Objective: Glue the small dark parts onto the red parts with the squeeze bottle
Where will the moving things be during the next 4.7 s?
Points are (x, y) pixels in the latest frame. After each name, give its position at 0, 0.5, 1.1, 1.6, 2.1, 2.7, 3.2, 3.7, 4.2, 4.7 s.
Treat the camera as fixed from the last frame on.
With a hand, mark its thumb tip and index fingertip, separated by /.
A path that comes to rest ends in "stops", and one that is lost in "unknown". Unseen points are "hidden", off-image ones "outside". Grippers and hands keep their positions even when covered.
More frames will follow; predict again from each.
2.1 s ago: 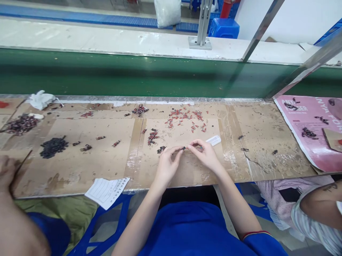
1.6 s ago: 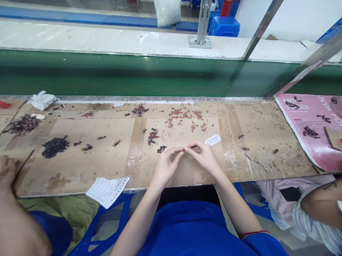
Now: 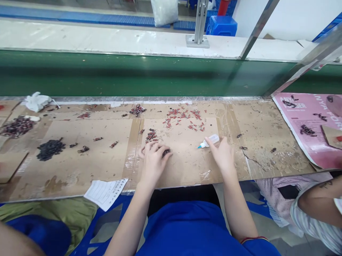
white squeeze glue bottle with teal tip: (210, 141) (209, 143) (208, 150) (202, 152) (202, 151) (201, 151) (209, 141) stops
small dark part: hidden (175, 149) (181, 155) (182, 155) (182, 155) (183, 155) (182, 154) (177, 150) (179, 150) (181, 151)
small red part: hidden hidden hidden hidden hidden hidden hidden (194, 127) (181, 149) (182, 151)
left hand: (169, 150)/(170, 150) (174, 149)/(177, 152) (178, 156)/(183, 152) (180, 156)/(181, 153) (180, 156)/(181, 156) (180, 155)/(182, 156) (178, 154)/(183, 155) (173, 152)/(179, 150) (175, 151)/(179, 151) (177, 152)/(181, 152)
right hand: (206, 138)/(218, 137) (204, 144)/(207, 138) (205, 147)/(207, 152) (197, 150)/(199, 154) (198, 149)/(199, 152) (197, 149)/(198, 152) (210, 138)/(219, 134) (194, 127)/(195, 131) (182, 149)/(178, 151) (182, 151)/(178, 152)

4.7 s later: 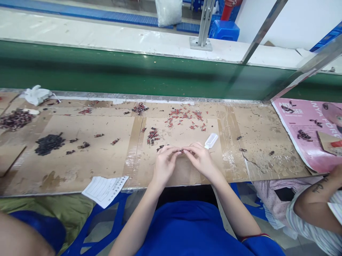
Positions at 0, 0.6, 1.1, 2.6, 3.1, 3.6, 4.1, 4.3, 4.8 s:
white squeeze glue bottle with teal tip: (211, 142) (211, 142) (211, 142) (211, 154) (210, 154) (211, 154) (215, 152) (213, 145) (213, 145)
small dark part: hidden hidden hidden (189, 157) (189, 158) (189, 158) (189, 158) (184, 156) (175, 153)
left hand: (178, 151)/(182, 151) (181, 154)/(184, 152) (153, 137)/(155, 135) (186, 158)/(187, 158) (186, 158)/(187, 159) (186, 158)/(187, 158) (185, 158)/(188, 157) (180, 157)/(185, 157) (175, 156)/(176, 156)
right hand: (184, 150)/(179, 151) (184, 152)/(179, 153) (213, 136)/(222, 136) (206, 151)/(205, 158) (205, 152)/(203, 156) (205, 152)/(204, 156) (209, 149)/(209, 149) (211, 141)/(221, 136) (192, 129)/(192, 130)

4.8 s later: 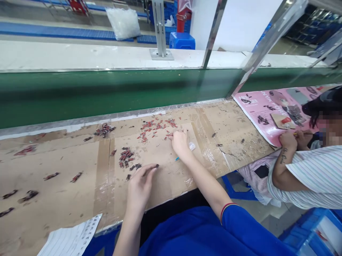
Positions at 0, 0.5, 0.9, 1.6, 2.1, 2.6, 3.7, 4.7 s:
white squeeze glue bottle with teal tip: (190, 147) (190, 147) (190, 147) (190, 147) (190, 147) (190, 146) (178, 155) (179, 155)
small dark part: (157, 166) (162, 157) (164, 159) (162, 159) hidden hidden hidden hidden
small red part: (168, 137) (167, 155) (166, 158) (163, 160) hidden hidden hidden hidden
left hand: (156, 169)/(159, 168) (159, 161)/(161, 159) (161, 162)/(164, 161) (161, 161)/(162, 160) (133, 158)/(136, 155) (141, 161)/(149, 161) (161, 165)/(161, 163) unknown
right hand: (171, 136)/(171, 137) (168, 156)/(166, 155) (166, 159)/(164, 159) (169, 158)/(169, 155) (183, 146)/(194, 139) (188, 146)/(188, 148) (174, 154)/(178, 157) (176, 154)/(178, 156)

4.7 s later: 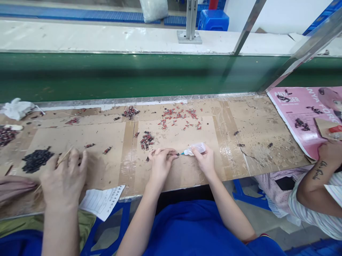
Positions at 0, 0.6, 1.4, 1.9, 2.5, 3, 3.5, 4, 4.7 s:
white squeeze glue bottle with teal tip: (195, 149) (199, 141) stops
small dark part: hidden (171, 150) (178, 154) (182, 160) (188, 165) (176, 151) (172, 155) (162, 150) hidden
small red part: hidden hidden (180, 153) (184, 160) (189, 166) (178, 150) (174, 155) (164, 150) hidden
right hand: (192, 147)/(193, 150) (185, 128)/(181, 131) (184, 150)/(179, 156) (187, 153)/(183, 161) (196, 158)/(185, 164) (180, 152)/(181, 153) (175, 154)/(176, 155) (190, 143)/(194, 140) (197, 141)/(197, 140)

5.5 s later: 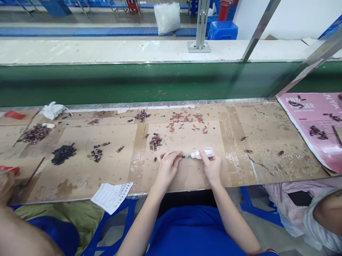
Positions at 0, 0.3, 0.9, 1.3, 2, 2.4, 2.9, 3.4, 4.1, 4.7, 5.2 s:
small dark part: (183, 156) (183, 157) (183, 157) (183, 157) (181, 156) (178, 153) (180, 154) (181, 157) (157, 142) hidden hidden
small red part: hidden hidden hidden hidden (206, 130) (201, 126) (183, 153) (182, 156) (158, 142) hidden hidden
left hand: (179, 158)/(182, 154) (180, 158)/(181, 154) (180, 157)/(182, 155) (180, 157)/(182, 156) (177, 157)/(182, 157) (176, 156)/(178, 154) (178, 157)/(180, 155) (179, 158)/(181, 157) (157, 142)/(159, 142) (163, 153)/(166, 157) (170, 156)/(172, 160)
right hand: (200, 150)/(201, 156) (198, 151)/(199, 157) (199, 151)/(199, 156) (197, 151)/(197, 156) (209, 132)/(216, 128) (196, 127)/(196, 130) (183, 153)/(181, 153) (181, 157)/(180, 158) (212, 142)/(220, 140) (203, 147)/(205, 144) (203, 149)/(205, 156)

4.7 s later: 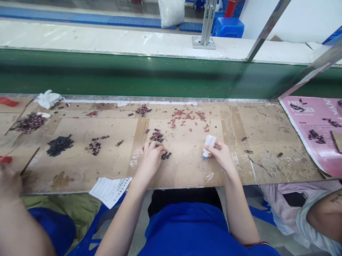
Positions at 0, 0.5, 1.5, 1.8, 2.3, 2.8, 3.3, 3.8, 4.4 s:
white squeeze glue bottle with teal tip: (209, 146) (210, 151) (199, 150) (200, 150) (201, 152) (209, 145) stops
small dark part: hidden (173, 154) (182, 155) (182, 155) (182, 155) (180, 153) (175, 152) (182, 156) (189, 165)
small red part: hidden hidden hidden hidden hidden hidden (190, 130) (183, 154) (190, 165)
left hand: (163, 150)/(167, 153) (170, 153)/(173, 157) (179, 157)/(180, 154) (179, 157)/(180, 155) (179, 157)/(180, 155) (177, 155)/(181, 155) (174, 154)/(176, 152) (181, 158)/(183, 157) (192, 168)/(191, 166)
right hand: (205, 145)/(206, 142) (205, 147)/(206, 154) (195, 149)/(195, 153) (197, 149)/(197, 153) (196, 149)/(197, 153) (202, 133)/(211, 128) (189, 132)/(187, 133) (191, 153)/(184, 158) (195, 166)/(191, 169)

